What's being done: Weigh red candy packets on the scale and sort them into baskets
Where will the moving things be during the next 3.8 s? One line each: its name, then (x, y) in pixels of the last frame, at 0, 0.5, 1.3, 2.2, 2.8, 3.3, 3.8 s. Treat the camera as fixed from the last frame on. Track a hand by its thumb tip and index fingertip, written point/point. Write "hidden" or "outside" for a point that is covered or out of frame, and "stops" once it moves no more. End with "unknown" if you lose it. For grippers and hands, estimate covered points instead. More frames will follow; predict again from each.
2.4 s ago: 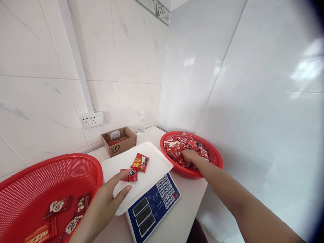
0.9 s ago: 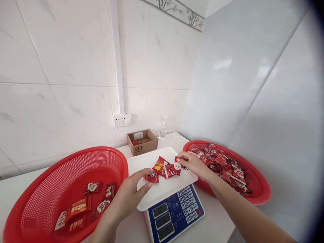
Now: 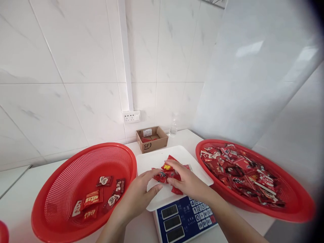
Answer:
red candy packet with black and white lettering: (161, 175) (154, 170) (155, 172) (163, 175) stops
glossy red candy packet: (173, 175) (167, 182) (167, 185) stops
left hand: (161, 183)/(162, 169) (172, 213)/(173, 181) (166, 193)/(162, 172) (162, 189)/(164, 170) (161, 188)/(162, 170) stops
right hand: (170, 174)/(166, 160) (172, 195)/(165, 182) (188, 178)/(183, 166) (232, 170)/(223, 165) (226, 171)/(228, 167) (221, 169)/(224, 165) (234, 170)/(237, 176)

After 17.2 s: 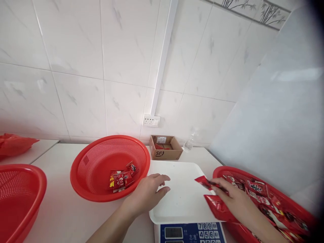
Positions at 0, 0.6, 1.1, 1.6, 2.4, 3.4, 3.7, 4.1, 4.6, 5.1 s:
small red and black candy packet: (204, 182) (176, 187) stops
large red and yellow candy packet: (218, 207) (199, 195) (200, 210) (197, 209) (194, 193) stops
small dark red candy packet: hidden (202, 183) (208, 179) (189, 178) stops
red candy packet with round white logo: hidden hidden hidden hidden hidden (254, 210) (259, 206) (263, 203) (177, 192) (169, 187)
left hand: (167, 187)/(170, 181) (172, 205)/(177, 184) (170, 206)/(174, 184) (169, 204)/(173, 184) (168, 199)/(171, 182) (167, 200)/(170, 183) (167, 200)/(171, 183) (169, 200)/(172, 184) (186, 204)/(188, 194) (174, 186)/(171, 187)
right hand: (214, 185)/(210, 182) (199, 175)/(197, 173) (204, 175)/(202, 171) (199, 211)/(190, 193) (256, 230)/(252, 211) (263, 214)/(262, 217) (271, 211)/(268, 212) (276, 211)/(272, 211) (194, 208)/(189, 207) (202, 205)/(199, 207)

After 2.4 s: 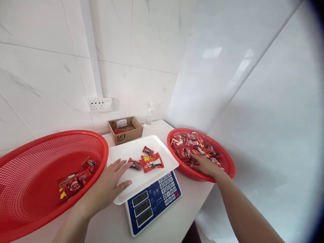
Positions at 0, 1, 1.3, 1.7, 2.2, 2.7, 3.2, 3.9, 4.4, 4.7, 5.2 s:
red candy packet with round white logo: hidden (191, 153) (193, 149) (194, 147) (134, 170) (125, 170) (129, 177) (127, 186) stops
dark red candy packet with white label: hidden hidden hidden hidden (151, 175) (154, 172) (156, 174) (140, 174) (139, 179) (137, 176) (136, 172)
left hand: (129, 179)/(131, 163) (128, 180)/(131, 164) (129, 181)/(131, 163) (130, 180)/(132, 163) (141, 177)/(144, 167) (129, 167)/(128, 169) (132, 173)/(134, 176) (140, 173)/(138, 173) (136, 172)/(130, 183) (132, 171)/(132, 162) (130, 180)/(137, 162)
right hand: (192, 164)/(190, 154) (195, 153)/(194, 155) (198, 150)/(197, 150) (200, 148)/(199, 149) (149, 176)/(147, 176) (156, 170)/(155, 172) (157, 169)/(156, 171) (144, 176)/(145, 183) (143, 179)/(148, 190) (148, 174)/(147, 169) (139, 184)/(132, 172)

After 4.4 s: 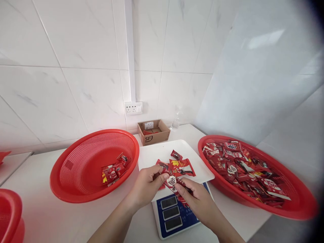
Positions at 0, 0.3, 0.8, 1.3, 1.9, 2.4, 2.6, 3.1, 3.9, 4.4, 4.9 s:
dark red candy packet with white label: (171, 181) (168, 177) (167, 174) (171, 174) (172, 179) (172, 181) (172, 181) (172, 181) (172, 181) (175, 185) (176, 185)
left hand: (168, 173)/(162, 183) (163, 171)/(163, 163) (161, 180)/(167, 164) (161, 180)/(162, 165) (161, 185)/(166, 177) (162, 179)/(166, 174) (152, 163)/(154, 162) (148, 161)/(148, 157) (154, 164)/(155, 161) (176, 194)/(177, 180) (187, 186)/(175, 158)
right hand: (176, 182)/(179, 195) (180, 178)/(177, 173) (170, 186)/(162, 173) (187, 170)/(185, 161) (183, 155)/(179, 150) (184, 152)/(180, 148) (212, 153)/(209, 147) (217, 178)/(218, 175) (217, 176)/(222, 186) (221, 182)/(222, 186) (223, 184)/(222, 187)

